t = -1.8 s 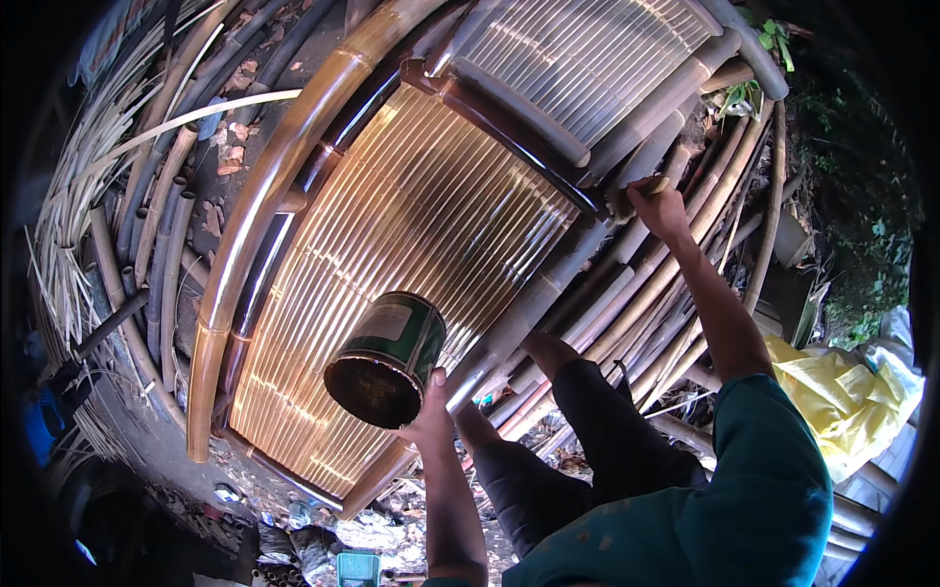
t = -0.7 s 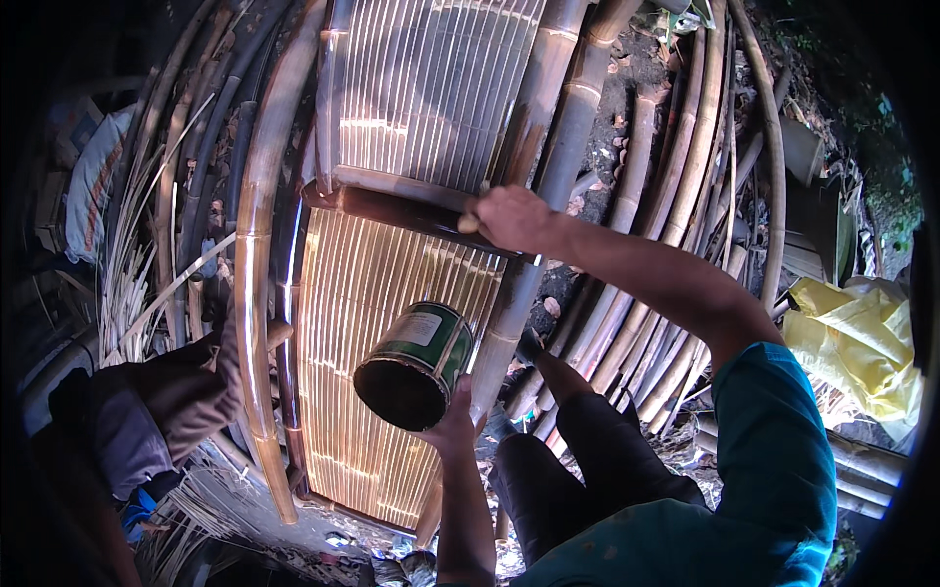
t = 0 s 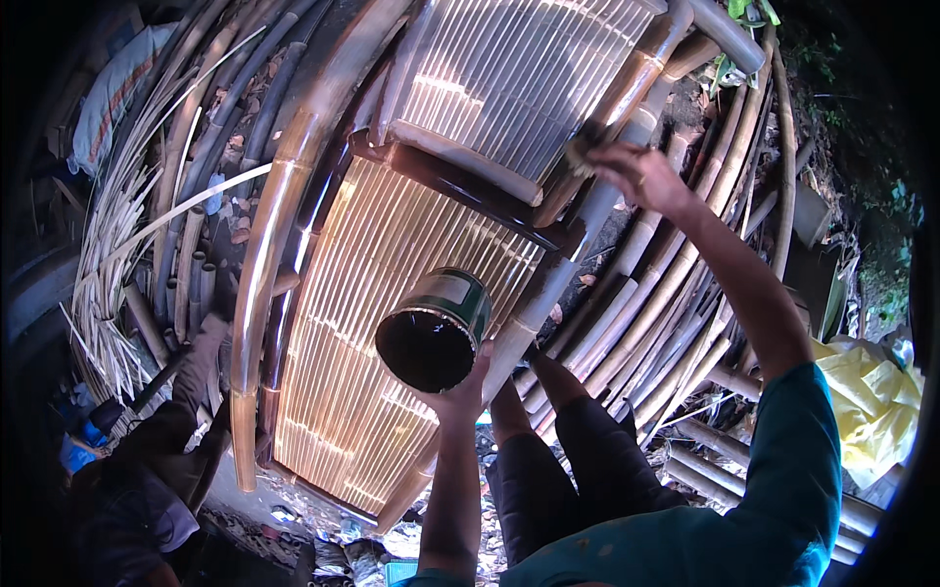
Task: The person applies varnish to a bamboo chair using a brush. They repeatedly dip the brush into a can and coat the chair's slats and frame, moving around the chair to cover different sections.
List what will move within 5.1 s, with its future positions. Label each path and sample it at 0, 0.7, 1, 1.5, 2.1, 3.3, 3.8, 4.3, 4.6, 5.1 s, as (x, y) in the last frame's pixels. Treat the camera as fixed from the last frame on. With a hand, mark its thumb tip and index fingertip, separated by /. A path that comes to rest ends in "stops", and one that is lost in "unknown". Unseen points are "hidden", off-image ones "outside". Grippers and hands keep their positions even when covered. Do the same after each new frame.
green varnish can: (433, 330) (414, 330) (406, 331) (447, 273) (438, 238) (415, 316) (440, 248) (514, 160) (507, 122) (586, 84)
wooden-handled paintbrush: (590, 157) (411, 347) (396, 365) (476, 285) (583, 89) (618, 86) (679, 75) (667, 115) (654, 109) (639, 64)
left hand: (488, 346)/(395, 336) (459, 347)/(372, 318) (446, 351)/(367, 326) (493, 294)/(414, 260) (492, 239)/(392, 247) (461, 312)/(387, 330) (488, 260)/(410, 256) (556, 189)/(486, 165) (549, 143)/(485, 147) (616, 112)/(571, 113)
right hand: (604, 175)/(596, 162) (398, 358)/(395, 339) (386, 382)/(375, 355) (462, 300)/(437, 271) (582, 92)/(571, 88) (620, 85)/(618, 81) (671, 98)/(669, 82) (663, 120)/(663, 107) (666, 109)/(653, 106) (652, 70)/(640, 67)

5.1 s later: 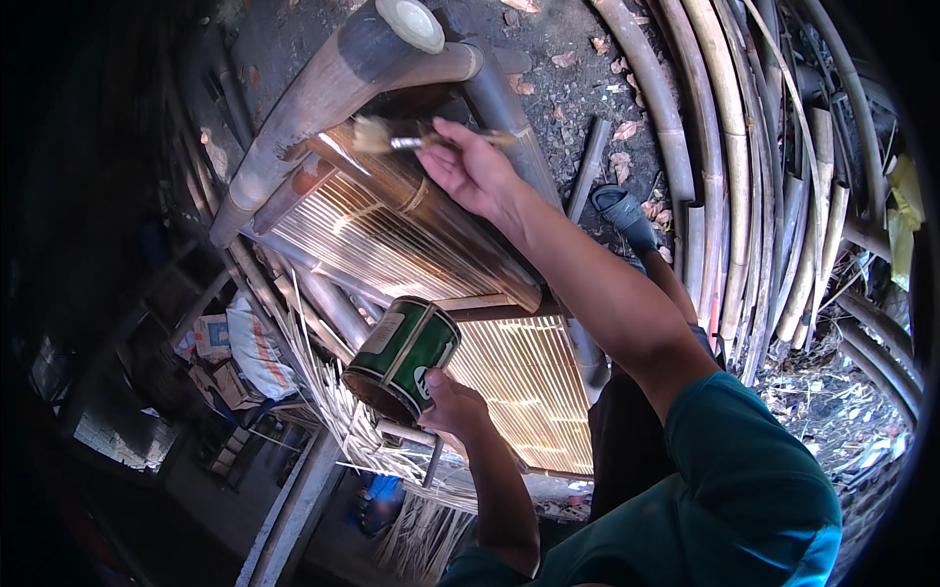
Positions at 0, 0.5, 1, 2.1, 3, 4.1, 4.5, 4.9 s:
green varnish can: (401, 360) (405, 354) (421, 353) (486, 381) (456, 323) (405, 324) (418, 379) (422, 378)
wooden-handled paintbrush: (426, 139) (444, 153) (538, 277) (570, 327) (540, 170) (541, 200) (442, 106) (443, 127)
left hand: (424, 372)/(422, 362) (427, 370)/(412, 375) (448, 368)/(425, 365) (524, 379)/(461, 397) (503, 336)/(434, 339) (434, 347)/(390, 331) (445, 397)/(410, 390) (448, 396)/(412, 392)
right hand: (439, 122)/(434, 131) (446, 136)/(441, 138) (529, 280)/(530, 272) (585, 322)/(565, 311) (542, 183)/(537, 170) (546, 195)/(537, 185) (439, 103)/(431, 96) (426, 144)/(410, 126)

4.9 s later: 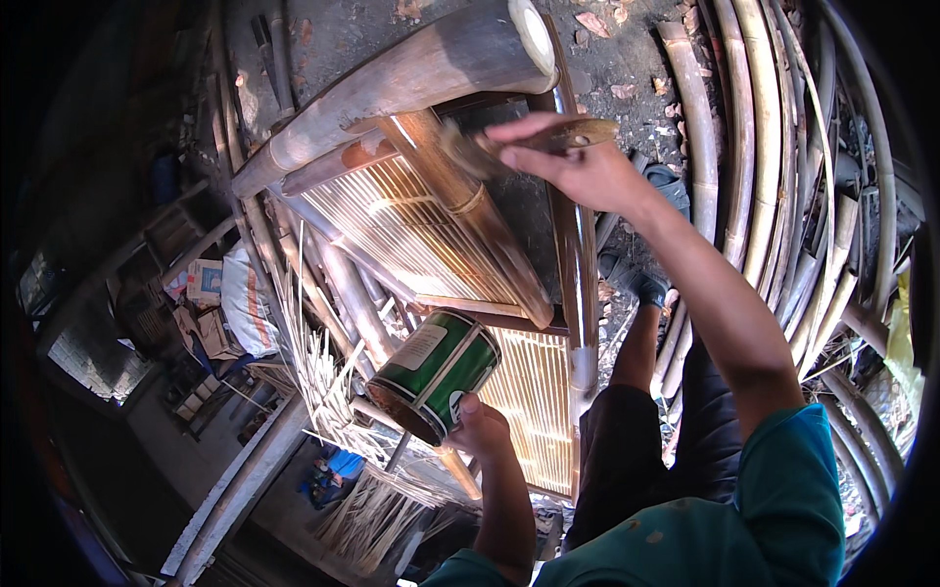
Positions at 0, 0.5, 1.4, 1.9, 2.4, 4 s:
green varnish can: (433, 376) (457, 377) (515, 390) (522, 386) (514, 392) (481, 424)
wooden-handled paintbrush: (521, 144) (441, 160) (293, 190) (286, 207) (388, 217) (415, 201)
left hand: (459, 399)/(418, 386) (490, 388)/(433, 391) (556, 403)/(499, 397) (552, 398)/(511, 398) (548, 402)/(503, 402) (503, 427)/(488, 418)
right hand: (501, 156)/(488, 133) (421, 187)/(413, 162) (289, 204)/(295, 181) (287, 212)/(284, 200) (406, 227)/(402, 220) (422, 226)/(415, 202)

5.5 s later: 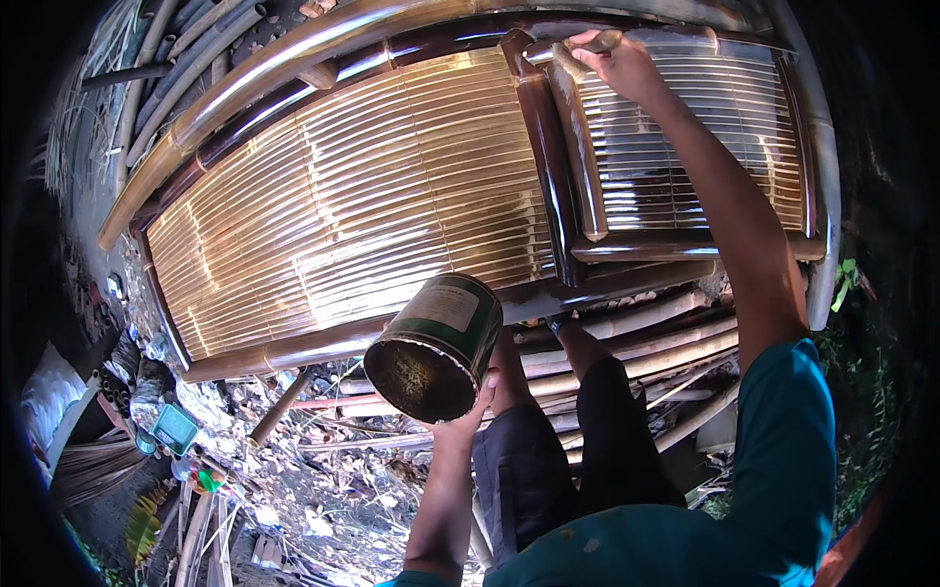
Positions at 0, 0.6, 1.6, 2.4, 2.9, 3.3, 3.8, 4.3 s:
green varnish can: (433, 346) (461, 342) (456, 362) (386, 388) (515, 553) hidden hidden hidden
wooden-handled paintbrush: (585, 51) (560, 51) (513, 40) (543, 325) (709, 413) (713, 513) hidden hidden
left hand: (487, 371)/(439, 344) (523, 368)/(478, 336) (504, 376)/(472, 353) (441, 410)/(376, 386) (579, 541)/(329, 578) unknown
right hand: (568, 73)/(566, 61) (546, 67)/(563, 66) (497, 45)/(511, 42) (545, 320)/(546, 308) (720, 412)/(719, 401) (711, 512)/(715, 504) (576, 518)/(569, 511) (611, 520)/(599, 515)

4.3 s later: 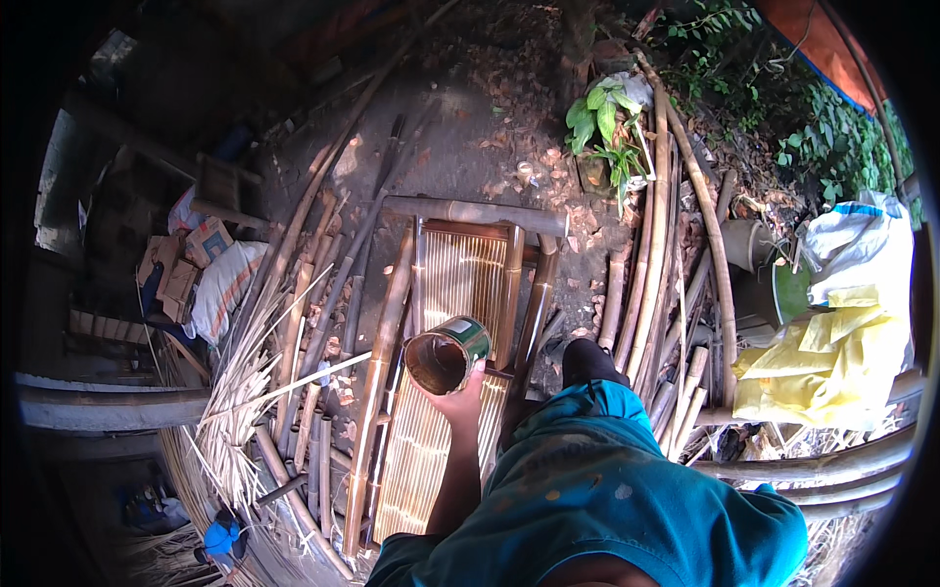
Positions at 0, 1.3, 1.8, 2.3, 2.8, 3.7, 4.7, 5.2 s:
green varnish can: (446, 355) (507, 295) (549, 268) (540, 296) (517, 384) (554, 478) (626, 444) (626, 452)
wooden-handled paintbrush: hidden (583, 187) (554, 249) (545, 271) (515, 378) (459, 421) (495, 444) (511, 440)
left hand: (476, 364)/(412, 356) (540, 302)/(472, 295) (584, 277)/(522, 273) (566, 296)/(504, 297) (550, 378)/(491, 404) (553, 453)/(562, 501) (609, 433)/(644, 446) (611, 444)/(642, 453)
right hand: (659, 412)/(662, 417) (582, 186)/(573, 178) (557, 262)/(546, 254) (544, 279)/(529, 273) (514, 386)/(499, 382) (442, 418)/(451, 425) (496, 438)/(499, 438) (507, 447)/(509, 446)

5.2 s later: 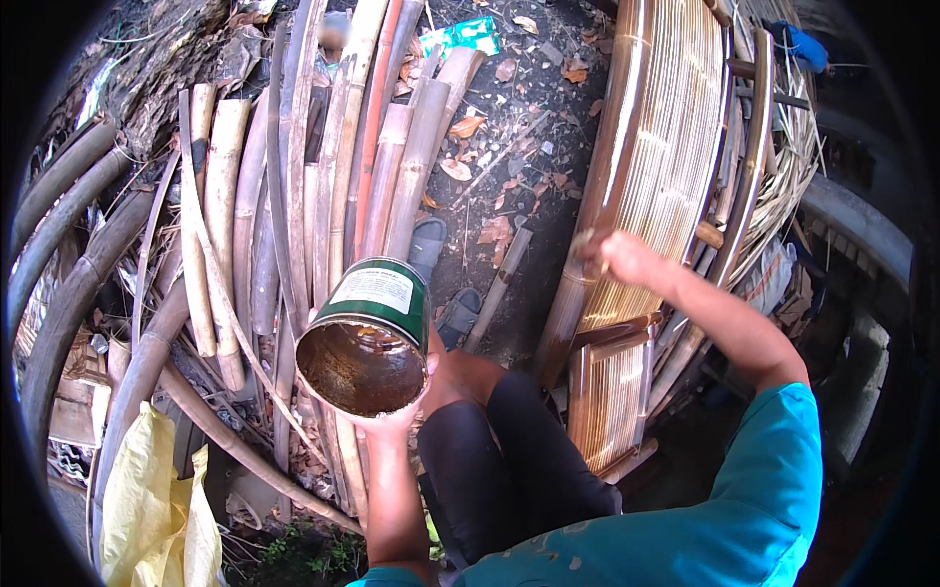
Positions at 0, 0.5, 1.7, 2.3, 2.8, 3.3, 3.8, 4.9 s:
green varnish can: (364, 338) (352, 322) (408, 409) (365, 413) (382, 424) (383, 423) (398, 413) (435, 348)
wooden-handled paintbrush: (590, 252) (559, 228) (557, 354) (497, 428) (517, 386) (541, 339) (498, 462) (593, 271)
left hand: (432, 371)/(314, 339) (420, 354)/(302, 325) (461, 425)/(364, 412) (408, 428)/(335, 412) (422, 439)/(343, 424) (423, 429)/(350, 431) (441, 434)/(373, 408) (486, 375)/(384, 333)
right hand: (598, 238)/(592, 237) (557, 199)/(557, 199) (561, 364)/(553, 352) (504, 416)/(510, 413) (525, 377)/(532, 370) (535, 341)/(545, 336) (498, 450)/(499, 450) (604, 265)/(595, 253)

